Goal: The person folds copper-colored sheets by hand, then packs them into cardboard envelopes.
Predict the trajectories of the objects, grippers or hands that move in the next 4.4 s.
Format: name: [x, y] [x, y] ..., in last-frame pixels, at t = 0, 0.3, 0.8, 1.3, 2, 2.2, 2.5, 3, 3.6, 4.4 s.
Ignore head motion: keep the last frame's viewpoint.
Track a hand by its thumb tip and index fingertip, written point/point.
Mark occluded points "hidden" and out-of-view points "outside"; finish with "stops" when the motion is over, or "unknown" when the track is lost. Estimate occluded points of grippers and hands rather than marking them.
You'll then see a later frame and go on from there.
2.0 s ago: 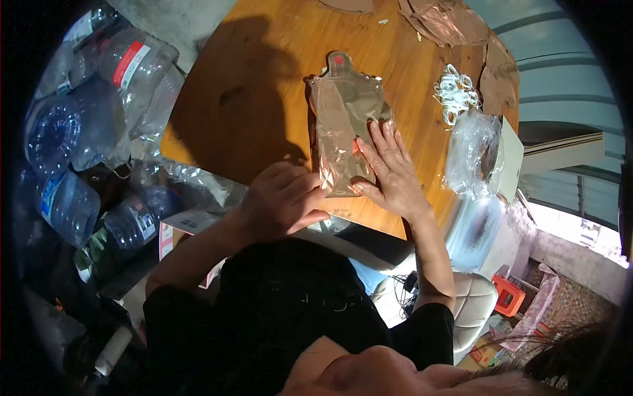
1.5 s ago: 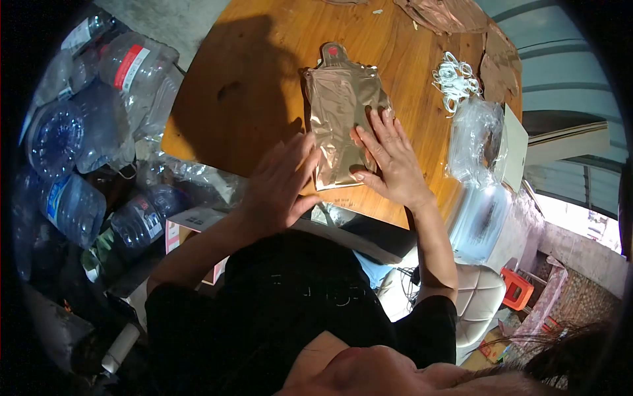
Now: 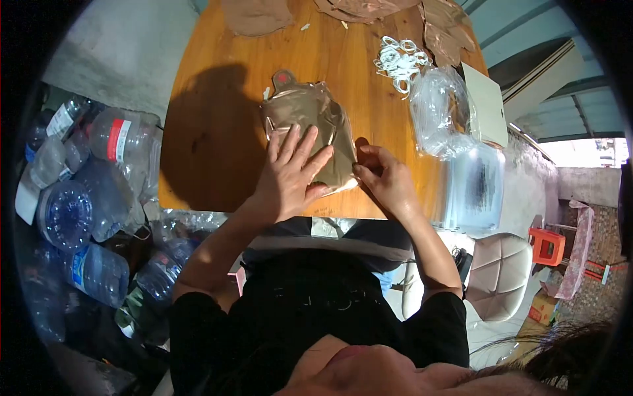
copper foil balloon sheet: [312, 134] [311, 133] [307, 144] [308, 143] [309, 142] [308, 144] [309, 143] [304, 142] [304, 146] [304, 148]
left hand: [324, 189]/[329, 147] [327, 191]/[329, 147] [326, 194]/[334, 148] [326, 201]/[337, 158] [325, 206]/[335, 161] [322, 206]/[336, 159] [326, 202]/[335, 158] [320, 189]/[322, 145] [292, 198]/[291, 162] [284, 135]/[277, 97]
right hand: [359, 165]/[364, 149] [360, 155]/[351, 124] [347, 175]/[341, 140] [341, 190]/[325, 151] [304, 131]/[279, 101] [298, 106]/[275, 78] [311, 62]/[309, 45] [322, 179]/[323, 127] stops

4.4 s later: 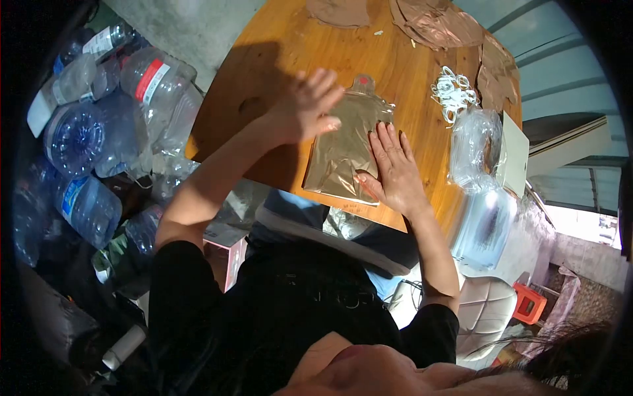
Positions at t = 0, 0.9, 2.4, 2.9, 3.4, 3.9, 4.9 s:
left hand: [333, 125]/[340, 87] [318, 196]/[330, 148] [312, 170]/[304, 153] [318, 235]/[328, 184] [346, 198]/[363, 156] [346, 199]/[365, 157] [342, 199]/[361, 152]
right hand: [360, 175]/[375, 132] [357, 184]/[370, 134] [354, 185]/[366, 137] [355, 186]/[366, 137] [373, 169]/[381, 132] [386, 155]/[385, 152] [388, 145]/[392, 125]

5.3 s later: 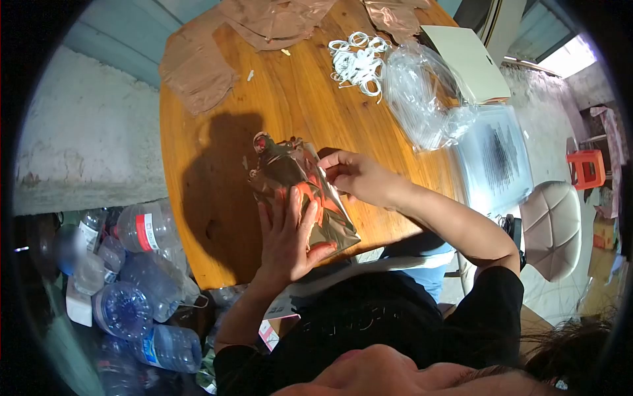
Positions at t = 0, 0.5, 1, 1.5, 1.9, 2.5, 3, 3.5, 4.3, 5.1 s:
copper foil balloon sheet: [301, 196] [301, 196] [301, 195] [299, 195] [300, 195] [296, 197] [293, 200] [296, 201] [297, 200] [339, 225]
left hand: [329, 248]/[311, 201] [328, 249]/[310, 201] [329, 249]/[311, 202] [329, 250]/[312, 203] [331, 249]/[313, 203] [334, 249]/[312, 201] [327, 260]/[297, 215] [283, 212]/[252, 179] [321, 253]/[312, 211] [317, 254]/[328, 237]
right hand: [327, 184]/[315, 171] [345, 194]/[349, 185] [351, 235]/[327, 202] [337, 204]/[308, 181] [306, 166]/[269, 134] [325, 217]/[299, 190] [325, 219]/[300, 185] [323, 219]/[300, 184] [310, 186]/[318, 183] [379, 221]/[366, 217]

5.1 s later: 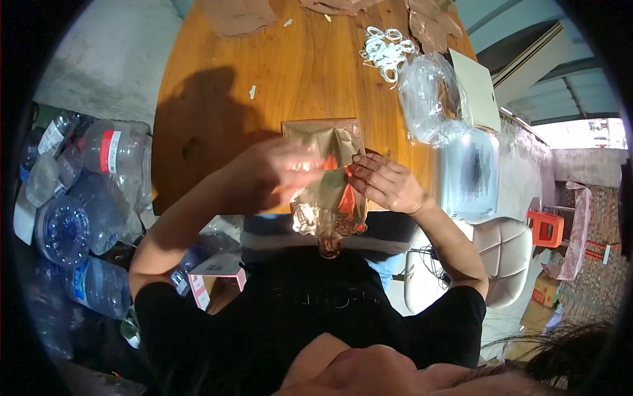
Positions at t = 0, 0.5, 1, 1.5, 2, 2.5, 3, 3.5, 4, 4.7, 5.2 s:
copper foil balloon sheet: [325, 178] [324, 183] [323, 184] [326, 184] [328, 182] [323, 175] [324, 165] stops
left hand: [296, 200]/[313, 185] [337, 169]/[358, 150] [339, 166]/[360, 147] [339, 172]/[361, 147] [325, 195]/[340, 151] [294, 213]/[299, 204] [295, 205]/[298, 198] [338, 229]/[349, 194] [340, 229]/[346, 180] [338, 223]/[349, 178] [331, 204]/[349, 176]
right hand: [364, 185]/[354, 177] [373, 206]/[356, 193] [368, 208]/[360, 202] [364, 214]/[350, 204] [364, 214]/[351, 203] [364, 211]/[356, 197] [365, 200]/[365, 192] [360, 178]/[361, 182] [358, 183]/[364, 165] [348, 143]/[324, 130] [345, 147]/[323, 147]

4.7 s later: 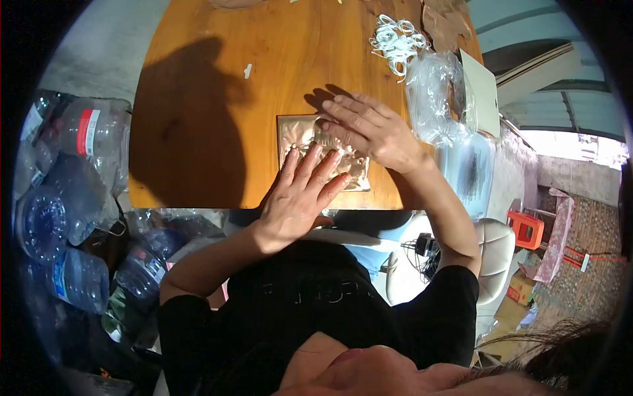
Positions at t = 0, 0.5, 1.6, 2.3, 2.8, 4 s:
left hand: [331, 220]/[348, 174] [325, 199]/[348, 172] stops
right hand: [351, 136]/[328, 120] [349, 142]/[326, 140] [343, 147]/[334, 139] [333, 145]/[331, 139] [332, 147]/[332, 149] [341, 188]/[334, 145]

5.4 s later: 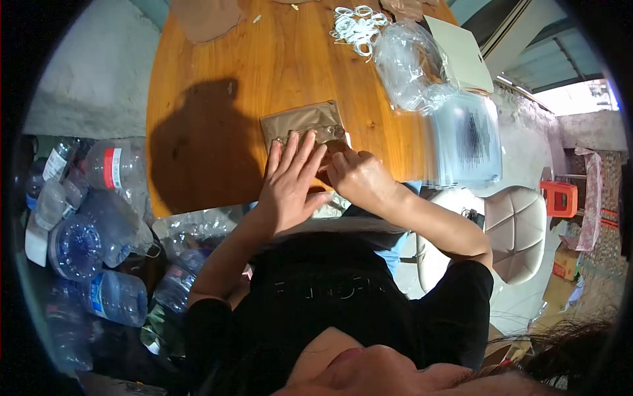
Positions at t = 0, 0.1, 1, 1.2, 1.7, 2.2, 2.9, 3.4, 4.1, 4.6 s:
copper foil balloon sheet: [305, 142] [305, 140] [322, 128] [319, 127] [299, 118] [295, 115] [229, 78] [230, 96] [226, 95] [239, 97]
cream cardboard card: [460, 54] [460, 54] [460, 54] [460, 54] [460, 54] [462, 54] [407, 50] [319, 123] stops
small white ribbon coil: hidden hidden hidden hidden hidden hidden hidden hidden [328, 18] [312, 134]
left hand: [326, 194]/[321, 150] [319, 185]/[317, 147] [304, 102]/[299, 118] [298, 108]/[294, 119] [277, 97]/[272, 111] [273, 101]/[270, 110] [204, 79]/[209, 76] [202, 87]/[204, 96] [195, 89]/[201, 99] [205, 92]/[209, 101]
right hand: [343, 176]/[343, 169] [342, 173]/[344, 168] [351, 104]/[343, 107] [349, 105]/[343, 103] [464, 90]/[460, 73] [474, 96]/[469, 82] [468, 91]/[469, 83] [371, 22]/[365, 22] [330, 20]/[329, 24] [335, 133]/[339, 126]

